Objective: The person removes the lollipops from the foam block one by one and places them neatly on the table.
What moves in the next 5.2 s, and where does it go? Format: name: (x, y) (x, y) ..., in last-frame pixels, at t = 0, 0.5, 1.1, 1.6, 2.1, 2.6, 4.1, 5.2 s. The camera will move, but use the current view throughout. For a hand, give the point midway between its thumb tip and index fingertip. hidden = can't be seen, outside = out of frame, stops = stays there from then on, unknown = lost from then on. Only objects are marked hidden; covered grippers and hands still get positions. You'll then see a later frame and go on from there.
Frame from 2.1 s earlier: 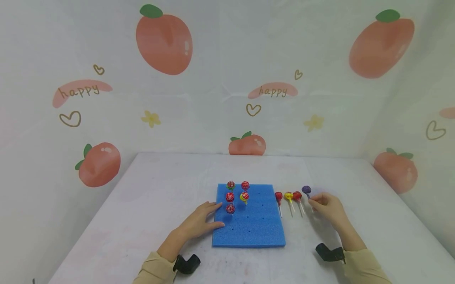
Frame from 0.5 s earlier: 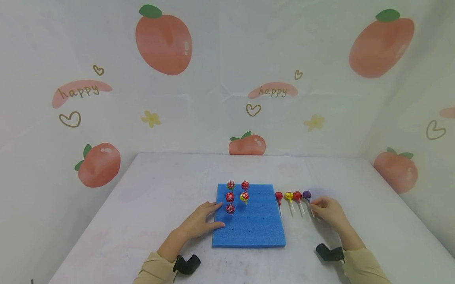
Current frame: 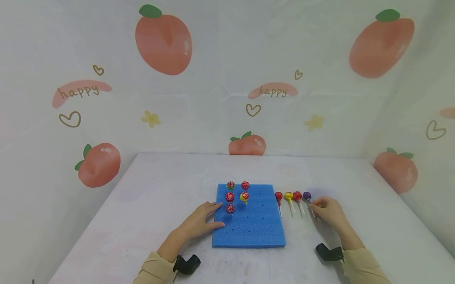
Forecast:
right hand: (312, 209) (311, 209) (310, 209) (310, 208) (310, 206) (302, 199) (251, 203) (243, 204)

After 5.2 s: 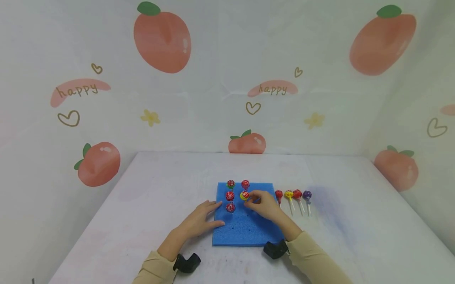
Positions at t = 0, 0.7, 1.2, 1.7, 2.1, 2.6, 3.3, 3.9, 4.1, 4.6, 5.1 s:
yellow and red lollipop: (245, 196) (246, 195) (247, 192) (250, 192) (254, 192) (261, 192) (274, 191) (284, 189) (289, 187) (298, 186) (305, 187)
right hand: (243, 203) (244, 201) (244, 200) (248, 199) (252, 199) (259, 198) (271, 198) (282, 197) (285, 196) (294, 196) (302, 196)

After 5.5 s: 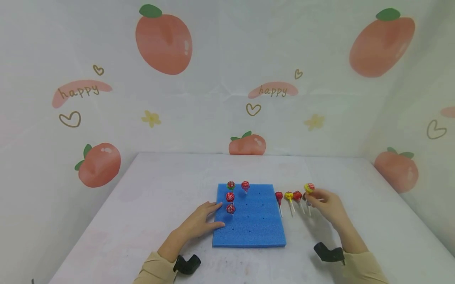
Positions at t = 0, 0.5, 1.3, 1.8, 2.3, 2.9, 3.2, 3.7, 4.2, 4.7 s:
yellow and red lollipop: (309, 188) (315, 189) (320, 192) (321, 194) (319, 195) (318, 196) stops
right hand: (306, 198) (313, 198) (320, 202) (321, 204) (321, 205) (320, 206) stops

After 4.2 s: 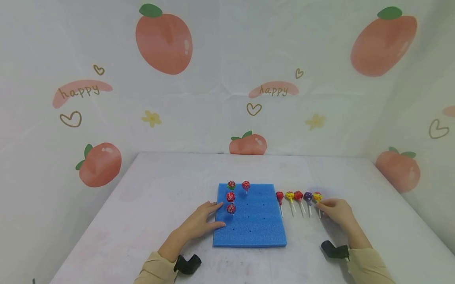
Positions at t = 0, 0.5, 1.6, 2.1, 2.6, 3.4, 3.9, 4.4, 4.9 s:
right hand: (320, 207) (319, 207) (318, 208) (318, 208) (319, 207) (317, 202) (296, 196) (270, 196) (254, 192)

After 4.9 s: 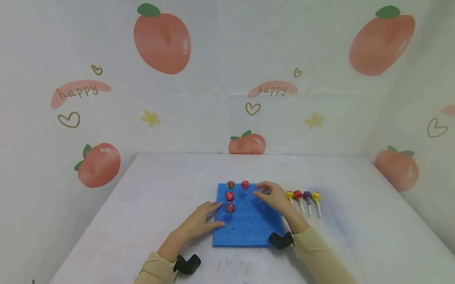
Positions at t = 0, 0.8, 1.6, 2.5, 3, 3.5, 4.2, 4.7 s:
pink and red lollipop: (245, 185) (245, 185) (247, 182) (255, 182) (258, 183) (265, 184) (270, 185) (276, 184)
right hand: (253, 192) (244, 191) (244, 188) (252, 188) (256, 190) (261, 190) (267, 191) (274, 190)

